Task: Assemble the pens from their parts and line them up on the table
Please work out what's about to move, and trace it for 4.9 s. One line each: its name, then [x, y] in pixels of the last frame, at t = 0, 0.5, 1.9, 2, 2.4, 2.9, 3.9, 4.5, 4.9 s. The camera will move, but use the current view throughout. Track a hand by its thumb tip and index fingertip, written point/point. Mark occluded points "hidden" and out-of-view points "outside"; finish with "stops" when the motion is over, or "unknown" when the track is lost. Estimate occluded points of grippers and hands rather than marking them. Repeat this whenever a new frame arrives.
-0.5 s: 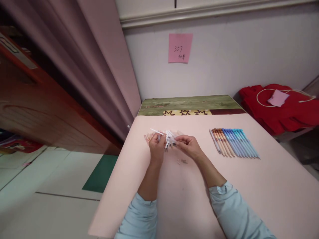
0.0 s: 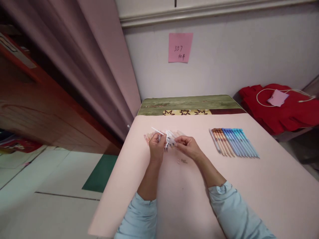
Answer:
translucent pen upper barrel: hidden hidden [152, 133] [153, 133] [159, 134] stops
left hand: [167, 135]/[164, 139] [168, 134]/[166, 137] [153, 132]/[155, 130] [153, 132]/[155, 130] [162, 132]/[162, 133] [164, 133]/[164, 134] stops
right hand: [175, 145]/[174, 143] [175, 145]/[174, 142] [175, 145]/[174, 145] [175, 145]/[175, 145] [175, 144]/[175, 141] [175, 141]/[177, 139] [178, 138]/[177, 143] stops

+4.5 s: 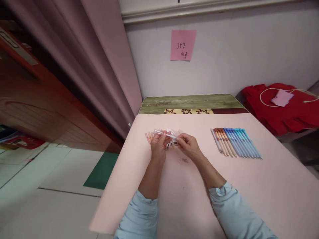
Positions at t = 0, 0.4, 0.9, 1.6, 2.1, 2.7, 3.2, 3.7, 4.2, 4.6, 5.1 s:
pale pink pen (grip barrel): [173, 137] [174, 138] [174, 138] [171, 137] [177, 136] [214, 136] [212, 134] [213, 139] stops
translucent pen upper barrel: [160, 133] [161, 133] [162, 133] [161, 131] [172, 127] [212, 130] stops
left hand: [166, 132]/[166, 132] [167, 132]/[167, 133] [167, 133]/[167, 133] [167, 132]/[166, 132] [169, 132]/[169, 130] [156, 131]/[158, 132] [143, 133]/[143, 134] [145, 134]/[144, 135] [147, 138]/[144, 139] [146, 136]/[144, 137] [165, 139]/[165, 142]
right hand: [177, 139]/[177, 142] [178, 137]/[177, 144] [175, 140]/[176, 139] [173, 140]/[173, 140] [181, 140]/[181, 140] [215, 142]/[218, 145] [209, 139]/[215, 143] [188, 137]/[192, 142] [196, 134]/[196, 137] [191, 134]/[189, 136] [185, 137]/[187, 139]

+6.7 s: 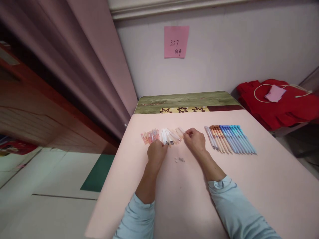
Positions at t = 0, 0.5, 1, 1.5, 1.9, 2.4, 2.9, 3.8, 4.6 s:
pale pink pen (grip barrel): [181, 132] [183, 131] [177, 132] [172, 138] [172, 139] [172, 139] [171, 139] [176, 133] [176, 133]
white ink refill: [163, 137] [164, 137] [154, 129] [152, 129] [153, 129] [156, 130] [158, 131] [171, 124] [171, 124]
left hand: [166, 146]/[164, 149] [166, 146]/[165, 152] [162, 133]/[160, 137] [161, 132]/[160, 134] [162, 132]/[160, 134] [165, 133]/[162, 136] [167, 134]/[165, 136] [141, 140]/[139, 142] [158, 142]/[148, 143]
right hand: [187, 135]/[186, 135] [188, 133]/[186, 132] [180, 134]/[179, 133] [174, 142]/[174, 140] [174, 142]/[174, 140] [175, 142]/[173, 140] [173, 145]/[172, 141] [176, 137]/[177, 135] [176, 137]/[177, 136]

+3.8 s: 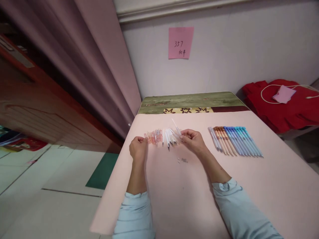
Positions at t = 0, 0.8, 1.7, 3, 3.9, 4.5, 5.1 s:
pale pink pen (grip barrel): [179, 133] [179, 134] [181, 132] [174, 137] stops
translucent pen upper barrel: hidden [153, 138] [154, 129] [160, 131] stops
left hand: [144, 139]/[143, 141] [161, 142]/[151, 142] [155, 133]/[152, 132] [168, 135]/[165, 137] stops
right hand: [180, 137]/[181, 135] [180, 138]/[180, 137] [182, 136]/[180, 134] [178, 140]/[176, 139] [177, 137]/[177, 142] [177, 135]/[176, 144] [175, 138]/[175, 138]

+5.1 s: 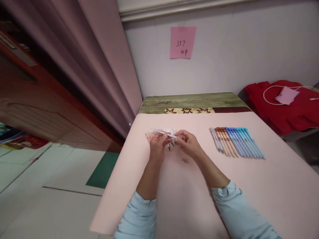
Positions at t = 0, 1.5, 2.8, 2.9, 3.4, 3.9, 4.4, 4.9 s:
pale pink pen (grip barrel): [172, 136] [171, 137] [210, 136] [211, 137] [210, 134] [211, 140] stops
translucent pen upper barrel: [159, 131] [161, 131] [208, 131] stops
left hand: [168, 134]/[167, 135] [170, 134]/[169, 136] [165, 133]/[166, 136] [164, 133]/[165, 135] [147, 132]/[148, 134] [153, 133]/[153, 136] [156, 134]/[156, 137] [160, 136]/[159, 137]
right hand: [176, 139]/[176, 139] [175, 140]/[176, 142] [214, 141]/[217, 143] [211, 142]/[216, 144] [209, 139]/[214, 142] [183, 140]/[185, 140] stops

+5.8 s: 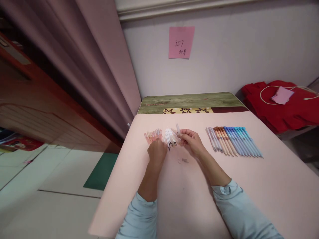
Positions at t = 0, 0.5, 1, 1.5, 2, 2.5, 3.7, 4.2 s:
pale pink pen (grip barrel): [179, 131] [179, 129] [182, 128] [179, 130] [172, 139] [173, 140] [177, 132] [172, 141]
white ink refill: [164, 136] [176, 136] [182, 143] [169, 135] [150, 131] [156, 132] [173, 123] [164, 134]
translucent pen upper barrel: hidden hidden hidden hidden hidden hidden [156, 132] [152, 127]
left hand: [163, 145]/[163, 146] [176, 141]/[174, 144] [183, 157]/[181, 157] [173, 138]/[170, 143] [156, 131]/[155, 137] [162, 132]/[161, 138] [158, 135]/[155, 140] [155, 131]/[155, 129]
right hand: [179, 135]/[179, 134] [179, 134]/[178, 131] [183, 131]/[180, 130] [181, 132]/[178, 131] [174, 142]/[173, 143] [174, 141]/[172, 142] [177, 136]/[177, 134] [173, 145]/[171, 143]

